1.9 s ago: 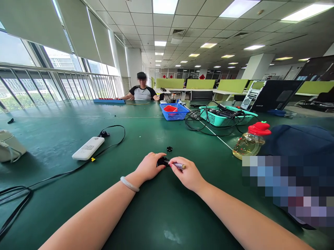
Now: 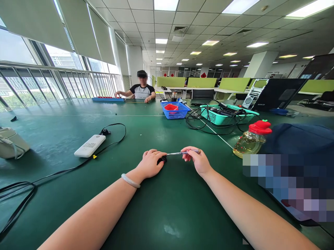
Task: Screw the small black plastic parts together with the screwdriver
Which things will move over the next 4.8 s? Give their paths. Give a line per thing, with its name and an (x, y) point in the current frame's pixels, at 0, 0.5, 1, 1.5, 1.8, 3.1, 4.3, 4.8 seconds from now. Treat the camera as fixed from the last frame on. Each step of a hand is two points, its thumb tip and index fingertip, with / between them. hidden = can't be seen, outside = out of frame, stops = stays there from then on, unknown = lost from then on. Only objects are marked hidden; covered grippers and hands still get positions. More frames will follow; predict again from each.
black plastic square housing: (162, 160) (161, 163) (159, 162) (146, 171) (84, 168) (71, 178) stops
left hand: (162, 161)/(167, 155) (168, 170)/(165, 159) (164, 165)/(165, 161) (150, 171)/(151, 168) (87, 169)/(87, 167) (54, 180)/(68, 174) (69, 182)/(58, 173) (52, 189)/(52, 187)

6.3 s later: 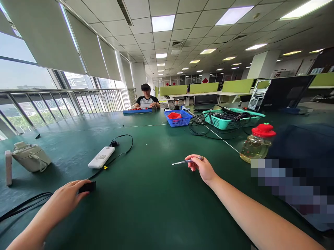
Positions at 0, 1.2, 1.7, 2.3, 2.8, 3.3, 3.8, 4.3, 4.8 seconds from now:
small screwdriver: (187, 161) (181, 179) (180, 183) (180, 180) (180, 179) (181, 177) (189, 162) (187, 158) (186, 164)
black plastic insert with metal pins: hidden hidden hidden hidden hidden hidden (173, 159) (181, 166) (181, 166)
right hand: (189, 156)/(185, 161) (177, 177)/(178, 181) (175, 181)/(178, 184) (175, 178)/(178, 182) (175, 177)/(177, 181) (176, 174)/(177, 179) (183, 158)/(184, 164) (185, 159)/(183, 158) (183, 160)/(182, 167)

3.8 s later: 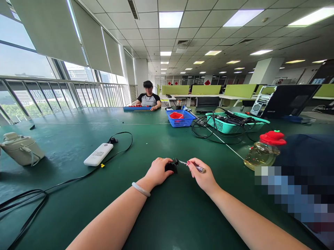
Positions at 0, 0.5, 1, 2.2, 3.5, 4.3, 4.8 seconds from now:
small screwdriver: (193, 166) (192, 162) (190, 168) (191, 168) (185, 182) (189, 171) (201, 161)
black plastic insert with metal pins: (176, 162) (184, 169) stops
left hand: (172, 173)/(173, 163) (173, 173)/(174, 165) (175, 177)/(175, 168) (172, 179)/(175, 164) (172, 180)/(175, 165) (174, 175)/(176, 165) (163, 166)/(167, 163)
right hand: (187, 162)/(188, 168) (190, 163)/(186, 162) (187, 164)/(185, 171) (190, 163)/(187, 170) (181, 179)/(179, 186) (185, 167)/(183, 174) (202, 154)/(198, 162)

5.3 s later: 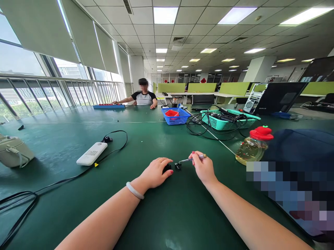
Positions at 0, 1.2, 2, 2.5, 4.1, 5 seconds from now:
black plastic square housing: (167, 169) hidden (90, 183) (78, 187) stops
black plastic insert with metal pins: (178, 166) (172, 173) (107, 175) (48, 176) (70, 182) hidden
left hand: (171, 170)/(172, 162) (177, 177)/(178, 171) (92, 185)/(97, 178) (53, 175)/(56, 165) (78, 180)/(77, 177) (80, 178)/(78, 175)
right hand: (192, 151)/(190, 161) (195, 150)/(192, 158) (200, 149)/(197, 156) stops

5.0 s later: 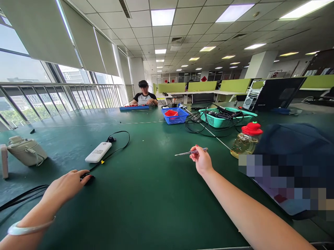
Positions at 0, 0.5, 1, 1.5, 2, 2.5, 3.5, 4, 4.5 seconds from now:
black plastic square frame: hidden hidden hidden hidden hidden hidden (78, 179) (86, 178) (87, 177)
left hand: (89, 173)/(88, 171) (89, 173)/(88, 170) (93, 174)/(88, 171) (84, 170)/(88, 164) (83, 171)/(90, 167) (92, 169)/(87, 175) (79, 181)/(74, 186) (86, 180)/(86, 175) (89, 179)/(90, 172)

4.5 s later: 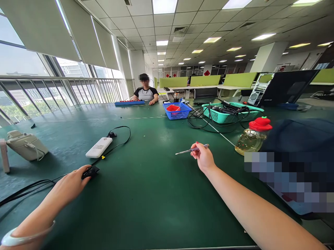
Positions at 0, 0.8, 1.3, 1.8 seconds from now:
small screwdriver: (192, 149) (188, 148) (183, 160) (180, 168)
black plastic square housing: (92, 172) (163, 159) (166, 159) (166, 158)
left hand: (90, 174)/(91, 167) (158, 161)/(161, 158) (166, 161)/(168, 153) (166, 162)/(169, 155)
right hand: (195, 141)/(193, 149) (187, 145)/(185, 149) (180, 158)/(177, 162) (177, 165)/(174, 169)

